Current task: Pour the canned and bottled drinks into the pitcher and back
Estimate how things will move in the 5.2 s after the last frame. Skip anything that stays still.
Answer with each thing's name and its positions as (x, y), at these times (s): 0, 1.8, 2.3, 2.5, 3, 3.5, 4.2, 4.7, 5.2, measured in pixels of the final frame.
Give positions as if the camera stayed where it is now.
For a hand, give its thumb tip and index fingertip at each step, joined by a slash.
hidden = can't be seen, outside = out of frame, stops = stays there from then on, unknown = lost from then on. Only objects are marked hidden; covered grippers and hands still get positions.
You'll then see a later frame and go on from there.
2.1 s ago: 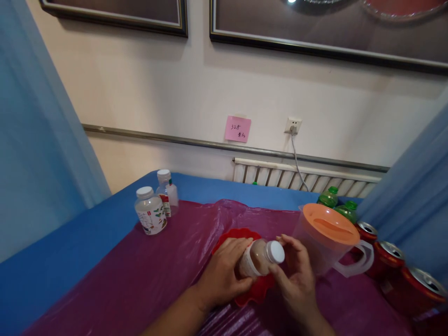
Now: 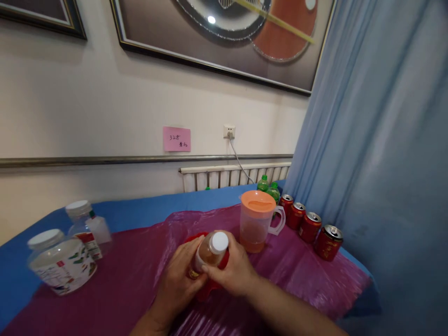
clear bottle with pink and white label: (208, 254) (282, 222) stops
white bottle cap: (220, 242) (287, 204) stops
clear bottle with leaf-patterned label: (64, 265) (64, 265) (48, 292) (56, 286) (175, 223) (200, 251) (208, 255) (212, 260) (198, 250)
white bottle cap: (46, 239) (46, 239) (118, 229) (143, 226) (201, 218) (222, 243) (228, 248) (236, 252) (249, 277)
left hand: (209, 267)/(202, 240) (184, 260)/(187, 250) unknown
right hand: (206, 268)/(213, 235) (226, 272)/(216, 257) (12, 283)/(12, 266) (29, 284)/(27, 270) (188, 223)/(198, 212) (218, 249)/(218, 239) (226, 256)/(220, 238) (242, 257)/(227, 255) (251, 279)/(248, 273)

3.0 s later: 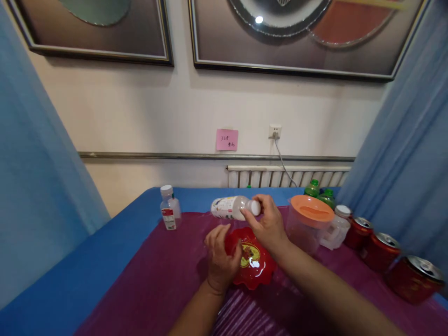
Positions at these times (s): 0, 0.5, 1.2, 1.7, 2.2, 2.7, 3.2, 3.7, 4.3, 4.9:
clear bottle with leaf-patterned label: (232, 207) (250, 236) (255, 241) (257, 247) (245, 234) (245, 232) (246, 233) (247, 233) (249, 235) (251, 235)
white bottle cap: (255, 207) (272, 234) (278, 240) (286, 246) (294, 273) (298, 285) stops
clear pitcher with orange lid: (307, 225) (307, 225) (307, 225) (307, 225) (307, 225) (307, 225) (307, 225) (302, 216) (293, 204) (292, 202)
left hand: (237, 240)/(229, 226) (247, 241)/(241, 223) (249, 249)/(248, 225) (247, 257)/(254, 230) (250, 245)/(241, 225) (251, 245)/(241, 226) (248, 246)/(240, 227) (248, 248)/(240, 227) (248, 250)/(243, 229) (250, 252)/(245, 231)
right hand: (245, 209)/(252, 201) (269, 238)/(268, 229) (277, 246)/(271, 229) (293, 252)/(279, 245) (297, 275)/(295, 269) (324, 260)/(326, 252) (332, 220)/(332, 230) (317, 190)/(325, 201) (292, 178)/(310, 183) (284, 179)/(301, 181)

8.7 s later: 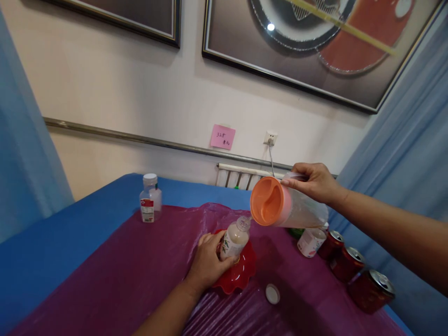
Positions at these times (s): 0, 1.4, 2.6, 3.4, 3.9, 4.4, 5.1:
right hand: (281, 182)/(297, 185) (281, 183)/(298, 185) (282, 183)/(298, 186) (282, 184)/(298, 187) (282, 185)/(300, 188) (282, 186)/(297, 188) (280, 190)/(295, 192)

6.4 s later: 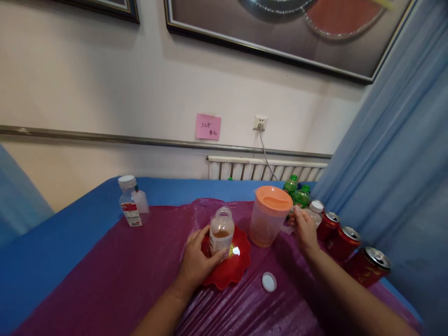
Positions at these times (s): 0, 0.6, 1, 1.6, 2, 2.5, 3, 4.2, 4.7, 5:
clear bottle with leaf-patterned label: (221, 234) (220, 233) (226, 240) (228, 243) (229, 245) (229, 245) (230, 247) (228, 245) (229, 244) (273, 258)
white bottle cap: (269, 282) (268, 279) (266, 271) (241, 222) (241, 226) (244, 227) (244, 232) (241, 229) (236, 227) (286, 230)
left hand: (221, 248)/(213, 227) (222, 246)/(211, 226) (224, 254)/(220, 231) (226, 261)/(227, 234) (226, 263)/(229, 236) (226, 265)/(229, 238) (225, 266)/(230, 240) (226, 262)/(228, 237) (229, 258)/(227, 231) (221, 250)/(221, 227)
right hand: (296, 206)/(292, 215) (268, 297)/(259, 270) (262, 278)/(257, 264) (240, 227)/(246, 221) (243, 234)/(235, 223) (247, 232)/(239, 222) (239, 241)/(239, 228) (243, 235)/(244, 220) (226, 261)/(233, 225) (271, 268)/(279, 237)

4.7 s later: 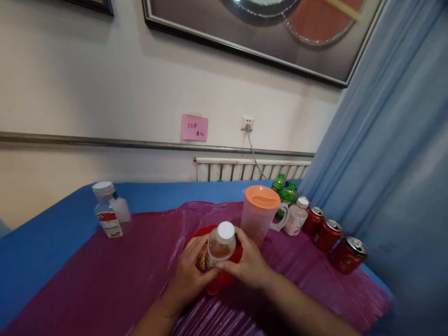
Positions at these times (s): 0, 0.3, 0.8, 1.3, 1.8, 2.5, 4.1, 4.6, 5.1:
clear bottle with leaf-patterned label: (219, 249) (264, 258) (311, 238) (314, 242) stops
white bottle cap: (226, 231) (276, 230) (321, 219) (324, 224) stops
clear bottle with red and white label: (112, 213) (112, 213) (112, 213) (112, 213) (112, 213) (133, 213) (219, 249) (221, 251) (206, 238)
white bottle cap: (103, 188) (103, 188) (103, 188) (103, 188) (103, 188) (157, 196) (248, 247) (252, 256) (255, 272)
left hand: (220, 263)/(216, 236) (212, 256)/(210, 233) (214, 247)/(213, 234) (211, 253)/(213, 240) (200, 255)/(202, 237) (180, 247)/(170, 234) (211, 256)/(211, 233) (211, 256)/(213, 234) (211, 248)/(197, 229)
right hand: (216, 267)/(223, 230) (262, 269)/(269, 238) (306, 234)/(321, 229) (306, 264)/(322, 244) (123, 236)/(118, 218) (143, 205)/(148, 187) (256, 261)/(247, 242) (255, 264)/(248, 248) (257, 275)/(255, 270)

